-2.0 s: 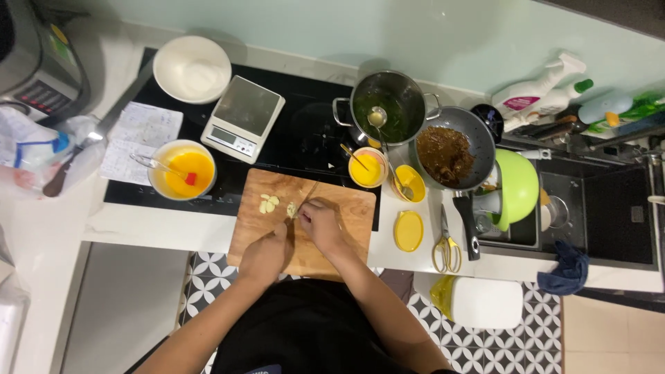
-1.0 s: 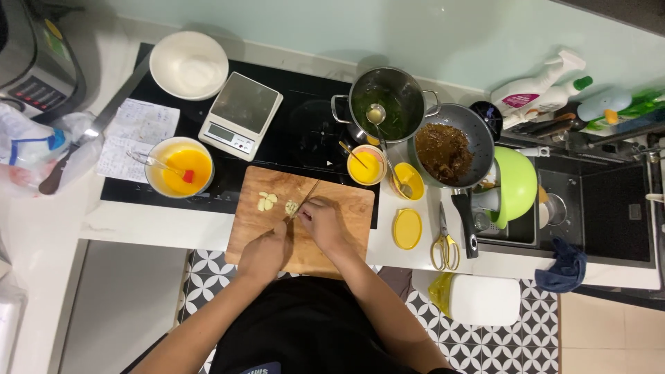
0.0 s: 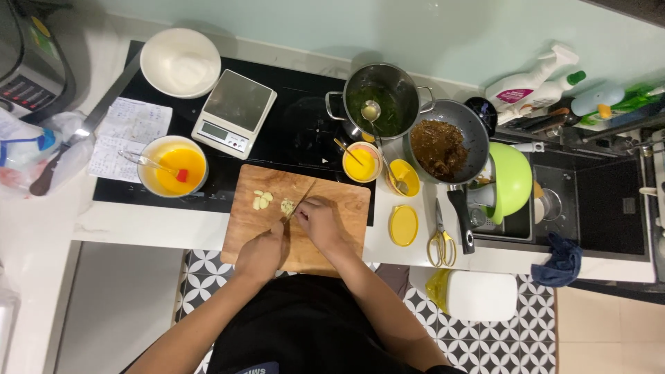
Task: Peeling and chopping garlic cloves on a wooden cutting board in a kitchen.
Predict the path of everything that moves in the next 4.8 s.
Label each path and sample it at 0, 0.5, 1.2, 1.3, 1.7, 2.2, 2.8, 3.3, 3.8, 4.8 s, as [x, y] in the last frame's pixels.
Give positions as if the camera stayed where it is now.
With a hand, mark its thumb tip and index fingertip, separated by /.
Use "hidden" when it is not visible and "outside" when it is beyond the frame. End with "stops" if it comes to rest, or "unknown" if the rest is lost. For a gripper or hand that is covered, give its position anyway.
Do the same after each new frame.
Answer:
black kitchen knife: [291, 214] [293, 216] [292, 218] [293, 219] [279, 212] [283, 215] [286, 218] [287, 212] [274, 200] [277, 199]
peeled garlic clove: [289, 208] [290, 209] [287, 210] [289, 212] [276, 194] stops
peeled garlic clove: [268, 196] [268, 196] [268, 196] [268, 196] [268, 196] [268, 196] [268, 196] [261, 193] [291, 191] [284, 197]
left hand: [278, 241]/[275, 233] [281, 240]/[276, 235] [283, 244]/[277, 239] [284, 245]/[278, 239] [271, 247]/[267, 234] [272, 244]/[267, 235] [278, 239]/[276, 233] [277, 235]/[270, 231] [270, 226]/[263, 221] [266, 228]/[264, 223]
right hand: [298, 215]/[300, 212] [298, 216]/[299, 213] [301, 216]/[300, 214] [304, 215]/[303, 213] [301, 221]/[304, 210] [296, 216]/[297, 202] [270, 186]/[269, 182] [264, 197]/[259, 185] [292, 193]/[296, 185] [285, 196]/[285, 193]

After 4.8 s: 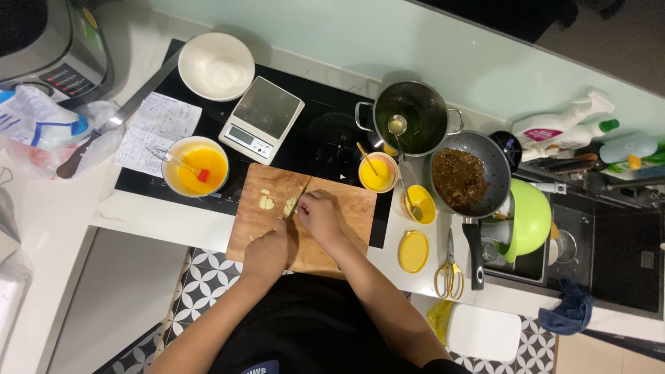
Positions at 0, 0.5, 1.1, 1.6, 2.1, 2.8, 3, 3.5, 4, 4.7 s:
left hand: [278, 239]/[276, 233] [284, 239]/[280, 229] [289, 236]/[285, 229] [289, 233]/[285, 225] [296, 236]/[290, 228] [292, 235]/[289, 228] [294, 232]/[290, 227] [291, 226]/[286, 218] [291, 228]/[286, 224] [304, 232]/[295, 226]
right hand: [300, 208]/[301, 205] [300, 209]/[300, 208] [305, 212]/[305, 209] [305, 208]/[305, 205] [309, 218]/[307, 214] [307, 215]/[308, 213] [307, 213]/[308, 210] [304, 207]/[307, 206] [303, 212]/[302, 202] [314, 217]/[311, 203]

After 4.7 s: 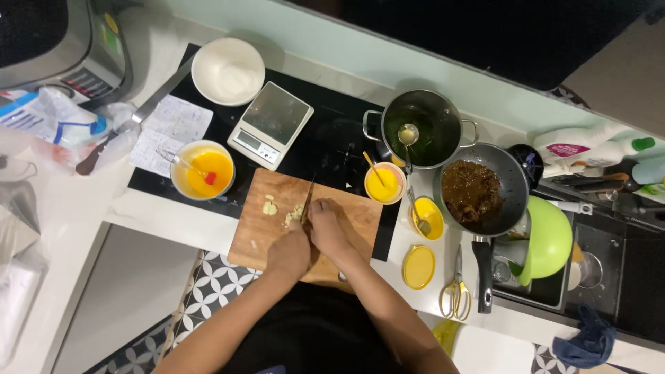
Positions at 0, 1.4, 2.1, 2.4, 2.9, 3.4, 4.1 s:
black kitchen knife: [303, 215] [296, 214] [292, 214] [295, 218] [298, 215] [282, 214] [274, 223]
left hand: [304, 241]/[295, 235] [287, 238]/[283, 230] [281, 236]/[277, 228] [284, 236]/[281, 233] [286, 236]/[283, 231] [270, 225]/[279, 237] [260, 247]/[260, 236]
right hand: [315, 227]/[313, 213] [304, 227]/[311, 213] [306, 221]/[308, 210] [309, 217]/[311, 209] [316, 214]/[318, 208] [276, 224]/[318, 196] [302, 208]/[327, 197]

